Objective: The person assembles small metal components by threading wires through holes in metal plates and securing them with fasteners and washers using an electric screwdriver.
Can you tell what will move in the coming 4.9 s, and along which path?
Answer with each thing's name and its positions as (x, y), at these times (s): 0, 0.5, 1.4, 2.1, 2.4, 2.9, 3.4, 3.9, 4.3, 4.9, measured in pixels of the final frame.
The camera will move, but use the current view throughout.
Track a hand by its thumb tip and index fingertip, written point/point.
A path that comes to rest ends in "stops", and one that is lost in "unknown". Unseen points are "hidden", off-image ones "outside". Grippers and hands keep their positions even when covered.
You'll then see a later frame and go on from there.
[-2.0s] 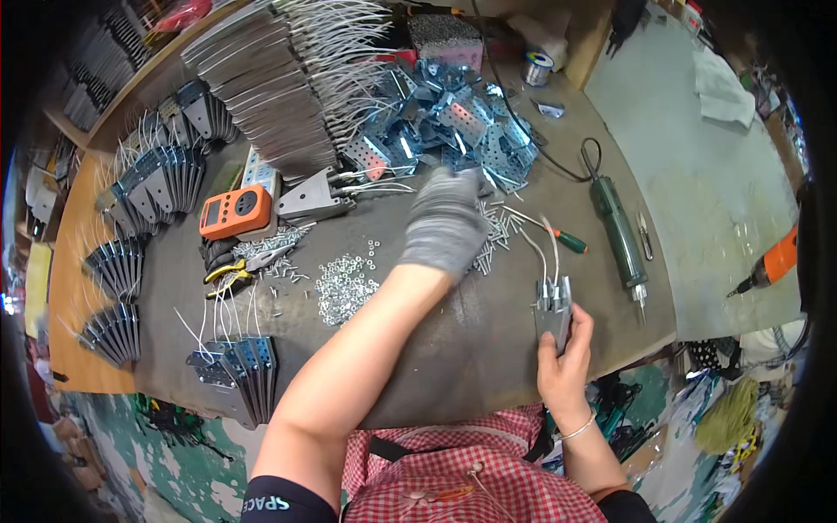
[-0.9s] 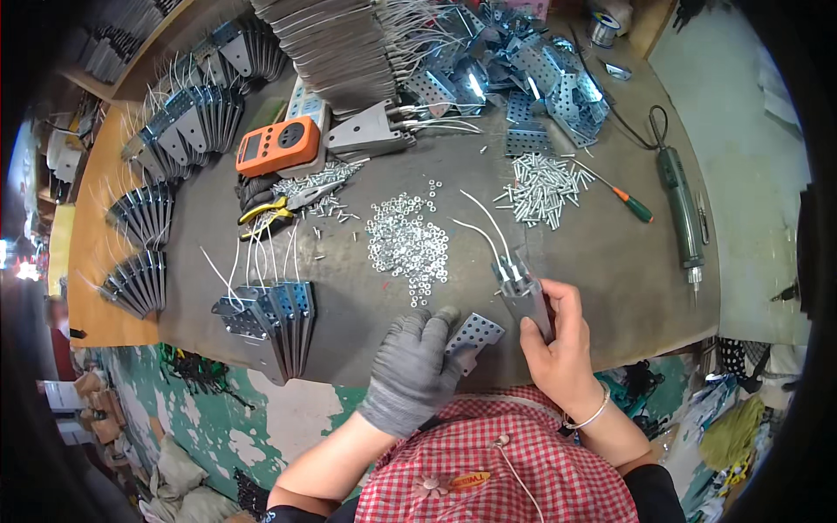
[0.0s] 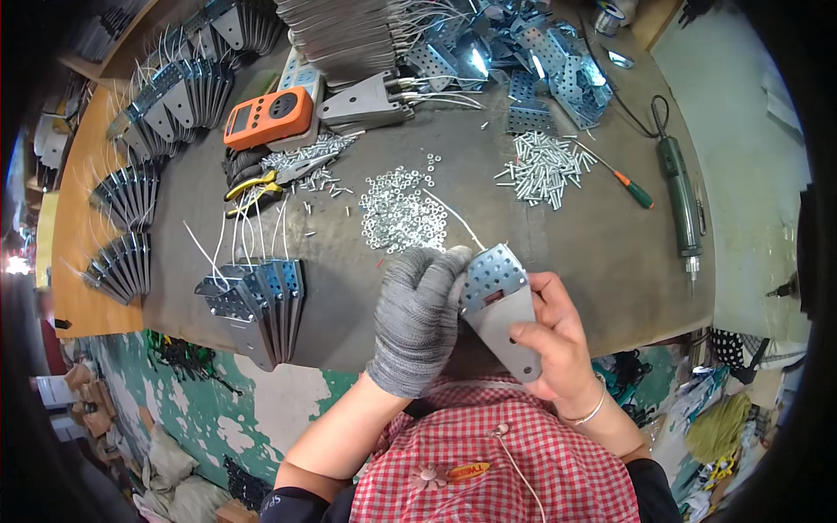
grey tapered plate with two white wires: (506, 327) (528, 311) (508, 320) stops
blue perforated metal bracket: (492, 277) (520, 261) (494, 269) stops
green electric screwdriver: (680, 199) (680, 199) (678, 192) (624, 251) stops
left hand: (454, 276)/(456, 257) (425, 286)/(421, 277) (490, 312)/(514, 287) (489, 318)/(509, 290) (492, 318)/(512, 291) (490, 313)/(490, 297) stops
right hand: (514, 331)/(514, 284) (534, 315)/(545, 269) (675, 208)/(692, 185) (654, 229)/(644, 209) (653, 230)/(643, 208) stops

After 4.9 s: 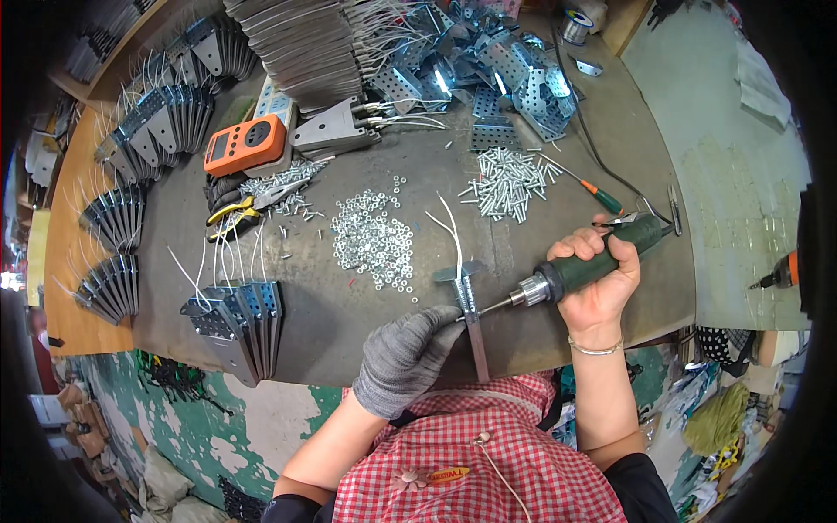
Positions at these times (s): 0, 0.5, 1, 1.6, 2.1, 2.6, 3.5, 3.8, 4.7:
grey tapered plate with two white wires: (475, 332) (478, 332) (472, 333) (473, 332) (473, 332) (473, 331) (479, 339) (456, 331) (479, 312)
blue perforated metal bracket: (462, 289) (464, 289) (459, 290) (460, 290) (460, 290) (461, 289) (464, 289) (430, 288) (480, 358)
green electric screwdriver: (587, 263) (591, 264) (587, 265) (593, 264) (586, 265) (585, 264) (587, 269) (571, 270) (605, 296)
left hand: (460, 331)/(454, 312) (464, 330)/(459, 314) (453, 329)/(450, 312) (416, 322)/(415, 307) (403, 323)/(405, 307) (449, 327)/(448, 311) (457, 348)/(485, 318) (437, 307)/(385, 252) (487, 382)/(472, 361)
right hand: (617, 241)/(606, 217) (619, 243)/(609, 220) (614, 243)/(604, 219) (617, 241)/(608, 222) (614, 241)/(605, 222) (615, 241)/(606, 225) (620, 246)/(610, 219) (606, 248)/(591, 219) (638, 276)/(628, 253)

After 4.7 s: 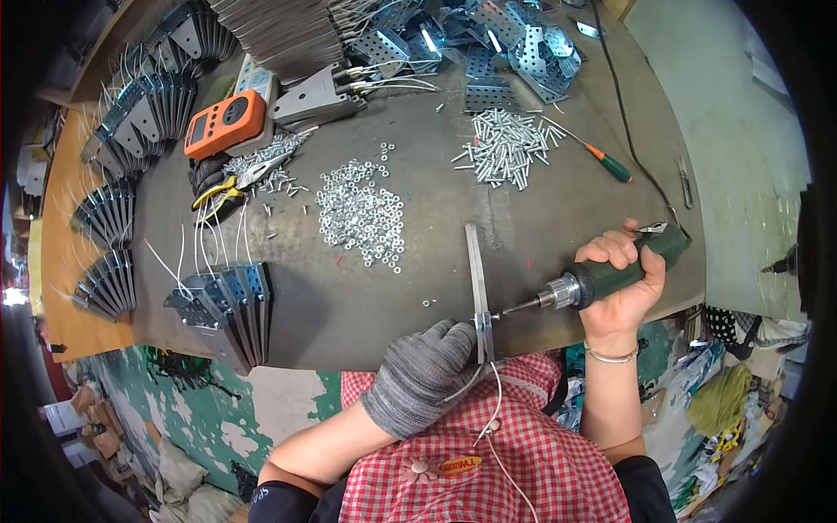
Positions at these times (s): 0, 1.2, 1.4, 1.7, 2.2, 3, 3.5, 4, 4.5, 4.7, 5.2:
green electric screwdriver: (615, 271) (591, 249) (587, 245) (620, 275) (618, 274) (622, 274) (609, 266) stops
left hand: (488, 364)/(471, 341) (419, 320)/(420, 305) (434, 327)/(431, 308) (457, 327)/(457, 310) (471, 328)/(469, 309) (417, 310)/(412, 296) (372, 289)/(378, 273) (436, 319)/(440, 300) (466, 333)/(460, 315) (463, 330)/(462, 316) (470, 330)/(467, 312)

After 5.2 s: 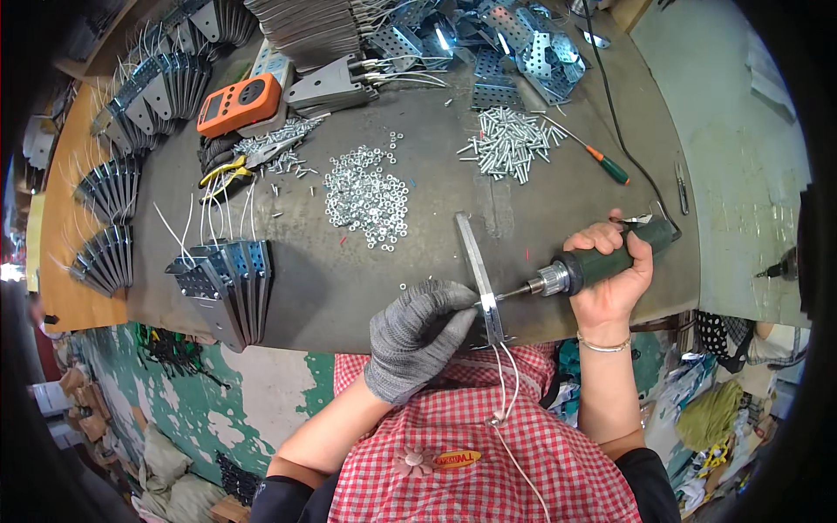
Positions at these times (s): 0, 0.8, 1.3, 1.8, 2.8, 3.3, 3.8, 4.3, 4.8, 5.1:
grey tapered plate with two white wires: (480, 275) (477, 275) (483, 272) (325, 291) (202, 309) stops
blue perforated metal bracket: (489, 322) (487, 321) (496, 323) (377, 267) (183, 287) stops
green electric screwdriver: (603, 259) (603, 260) (608, 261) (653, 188) (658, 201) (660, 207) stops
grey tapered plate with two white wires: (322, 84) (322, 84) (322, 84) (322, 84) (322, 84) (322, 84) (347, 93) (368, 101) (346, 80) (466, 323)
blue perforated metal bracket: hidden hidden hidden hidden hidden hidden hidden hidden (491, 238) (520, 222)
left hand: (469, 314)/(467, 296) (465, 315)/(471, 300) (478, 331)/(502, 310) (391, 316)/(333, 254) (245, 336)/(148, 309) (131, 307)/(69, 291) (322, 106)/(323, 60) (365, 132)/(347, 80) (395, 154)/(354, 70) (467, 328)/(465, 293)
right hand: (635, 236)/(624, 214) (635, 235)/(623, 218) (640, 238)/(631, 214) (650, 215)/(663, 176) unknown

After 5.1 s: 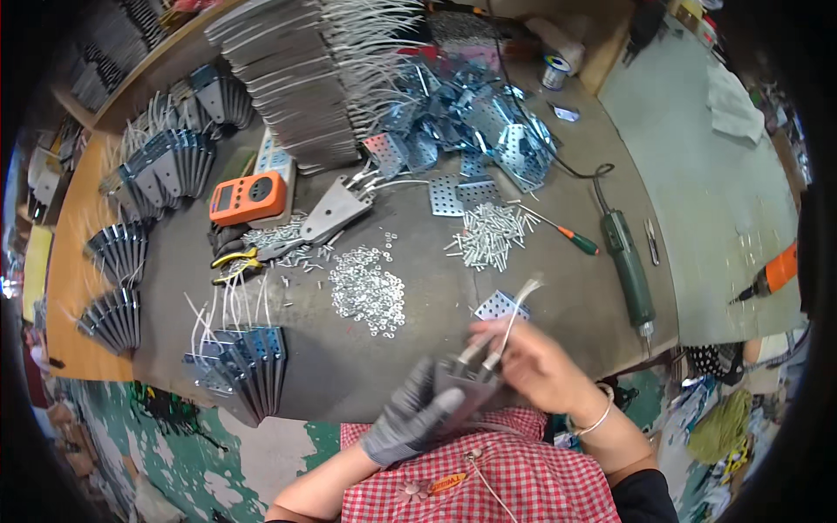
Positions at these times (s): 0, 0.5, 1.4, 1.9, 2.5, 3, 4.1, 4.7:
grey tapered plate with two white wires: (460, 392) (435, 386) (419, 361) (434, 359) (446, 376) (527, 317) (467, 374) (493, 354)
blue perforated metal bracket: (501, 309) (460, 355) (423, 317) (434, 314) (446, 324) (528, 291) hidden hidden
blue perforated metal bracket: (446, 197) (446, 197) (446, 197) (446, 197) (446, 197) (446, 197) (450, 336) (471, 312)
small silver screw: hidden hidden (514, 270) (470, 328) hidden hidden hidden hidden
left hand: (461, 396)/(458, 368) (440, 368)/(430, 359) (385, 333)/(418, 337) (395, 332)/(422, 339) (419, 344)/(435, 351) (485, 261)/(468, 244) (431, 342)/(422, 326) (377, 349)/(373, 343)
right hand: (499, 354)/(490, 336) (486, 333)/(489, 326) (523, 274)/(526, 267) (475, 337)/(475, 321) (447, 354)/(448, 337) (521, 337)/(531, 292) (468, 380)/(469, 339) (494, 355)/(495, 314)

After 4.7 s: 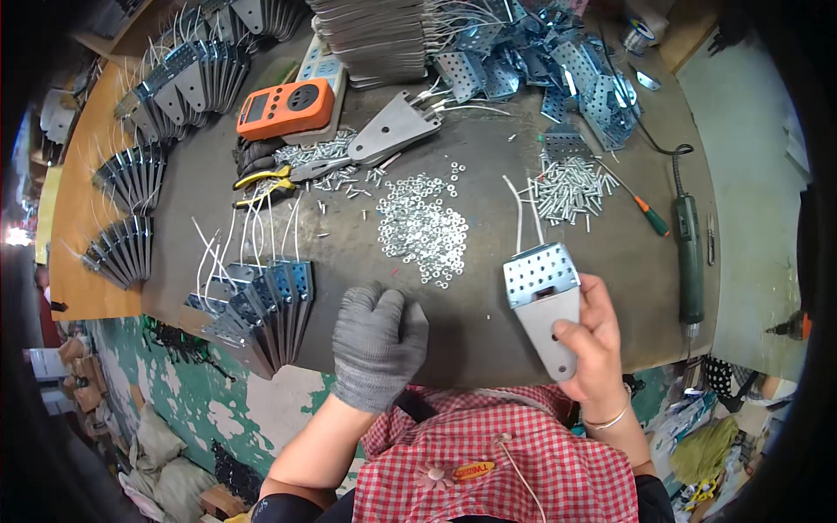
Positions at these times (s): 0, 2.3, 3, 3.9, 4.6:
green electric screwdriver: (689, 261) (635, 275) (631, 277) (624, 279) (637, 308)
grey tapered plate with two white wires: (549, 324) (518, 331) (510, 336) (512, 306) (514, 303)
blue perforated metal bracket: hidden (525, 277) (513, 278) (515, 353) (519, 355)
blue perforated metal bracket: (540, 273) (512, 277) (501, 281) (505, 352) (509, 354)
left hand: (420, 301)/(416, 293) (510, 321)/(529, 296) (514, 318)/(474, 254) (443, 306)/(448, 288) (501, 343)/(494, 327)
right hand: (556, 327)/(561, 278) (670, 261)/(663, 233) (667, 260)/(655, 229) (661, 262)/(651, 234) (674, 291)/(665, 263)

